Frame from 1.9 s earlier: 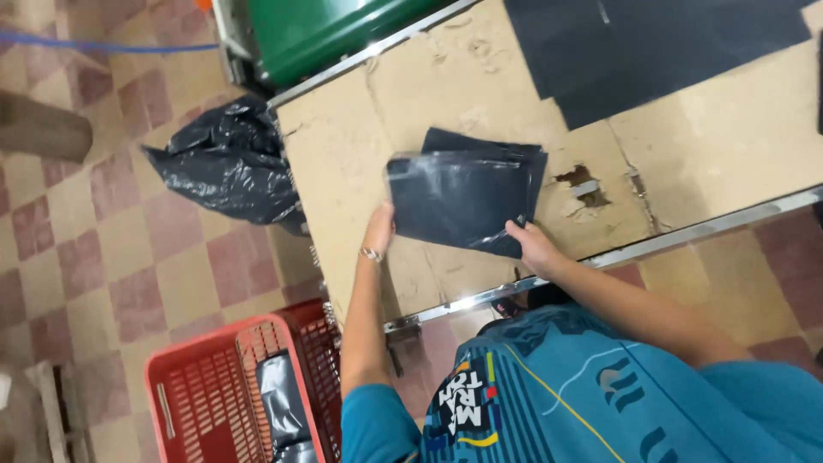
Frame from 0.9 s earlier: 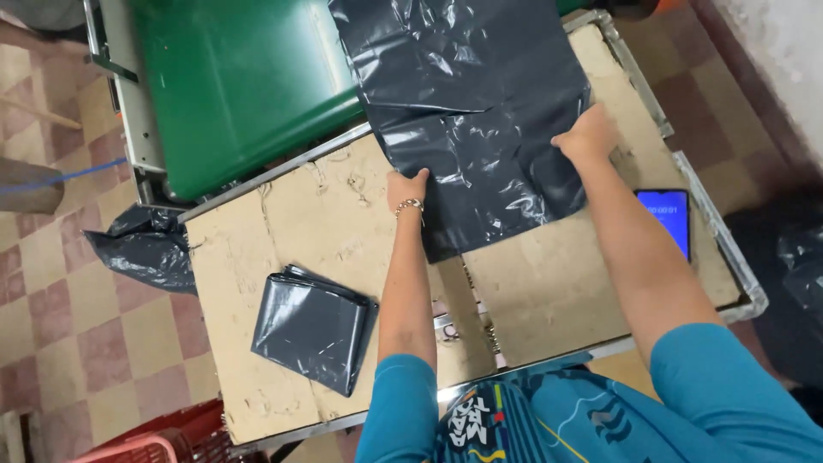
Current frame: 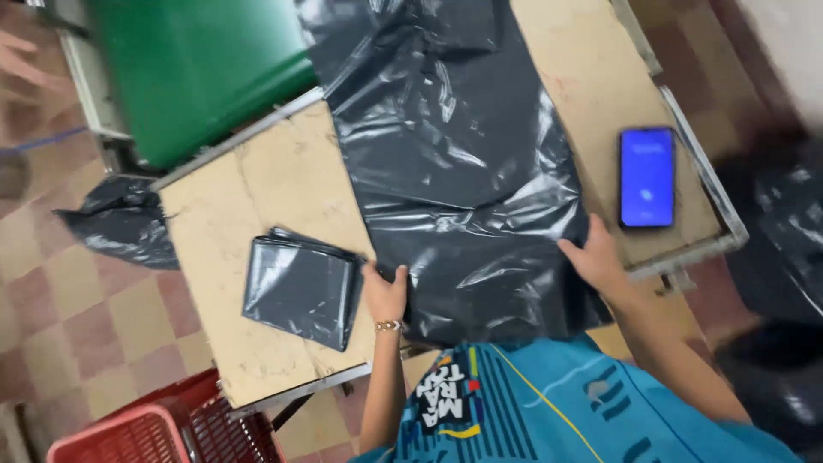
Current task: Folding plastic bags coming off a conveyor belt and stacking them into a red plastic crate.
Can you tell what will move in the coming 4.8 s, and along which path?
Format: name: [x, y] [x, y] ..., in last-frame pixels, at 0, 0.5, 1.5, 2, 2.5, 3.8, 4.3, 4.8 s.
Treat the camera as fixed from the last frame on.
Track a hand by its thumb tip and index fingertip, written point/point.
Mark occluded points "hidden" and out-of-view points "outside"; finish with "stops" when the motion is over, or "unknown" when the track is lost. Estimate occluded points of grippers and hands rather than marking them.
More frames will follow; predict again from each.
large black plastic bag: [450, 174] [458, 188] [457, 212] [455, 217] [461, 256] [460, 259] [449, 256] [482, 411]
left hand: [403, 266]/[378, 257] [455, 216]/[456, 193] [473, 314]/[473, 314] [480, 334]/[481, 327] [482, 312]/[480, 309] [482, 360]/[474, 321] [407, 295]/[412, 279] [411, 427]/[411, 410]
right hand: [560, 238]/[578, 216] [644, 196]/[685, 190] [572, 255]/[581, 222] [594, 268]/[589, 247] [566, 265]/[589, 255] [555, 258]/[572, 251] unknown

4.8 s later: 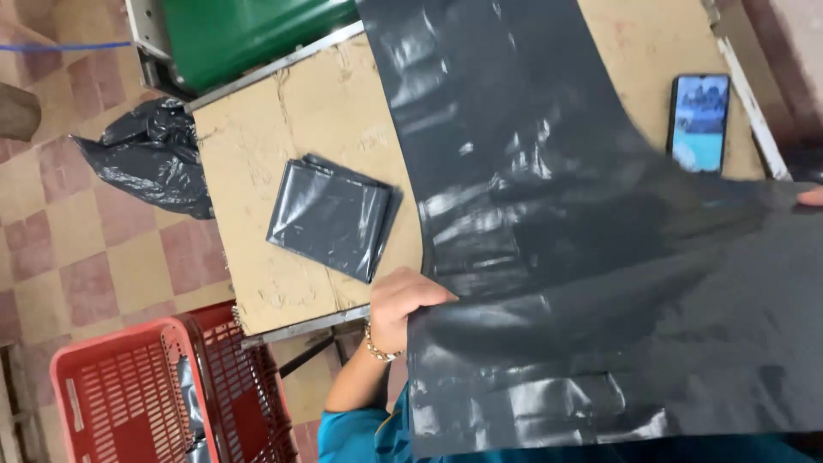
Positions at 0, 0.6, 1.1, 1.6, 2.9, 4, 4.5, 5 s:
large black plastic bag: [553, 257] [490, 80] [497, 64] [500, 79] [516, 130] [511, 137] [558, 142] [568, 131]
left hand: [456, 306]/[456, 294] [381, 46]/[369, 48] [438, 50]/[423, 48] [352, 56]/[405, 57] [444, 210]/[429, 203] [458, 218]/[461, 210] [491, 107]/[507, 148] [514, 128]/[500, 122]

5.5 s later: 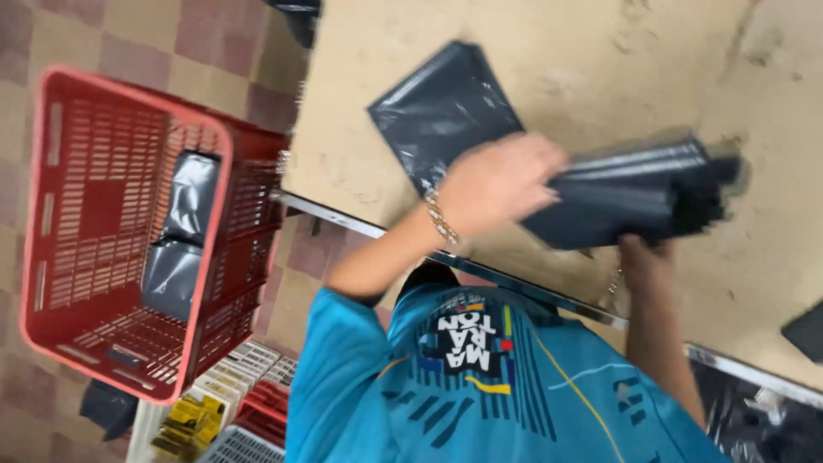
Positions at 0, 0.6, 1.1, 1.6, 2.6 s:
folded black plastic bag bundle: [444, 116] [446, 143] [405, 146] [111, 204] [192, 193]
large black plastic bag: [624, 195] [461, 121] [397, 124] [93, 201] [181, 188]
left hand: [553, 189]/[553, 172] [430, 81]/[413, 49] [365, 114]/[352, 77] unknown
right hand: [620, 228]/[643, 206] [462, 175]/[491, 158] [434, 164]/[435, 116] [137, 205]/[141, 176] [195, 181]/[201, 170]

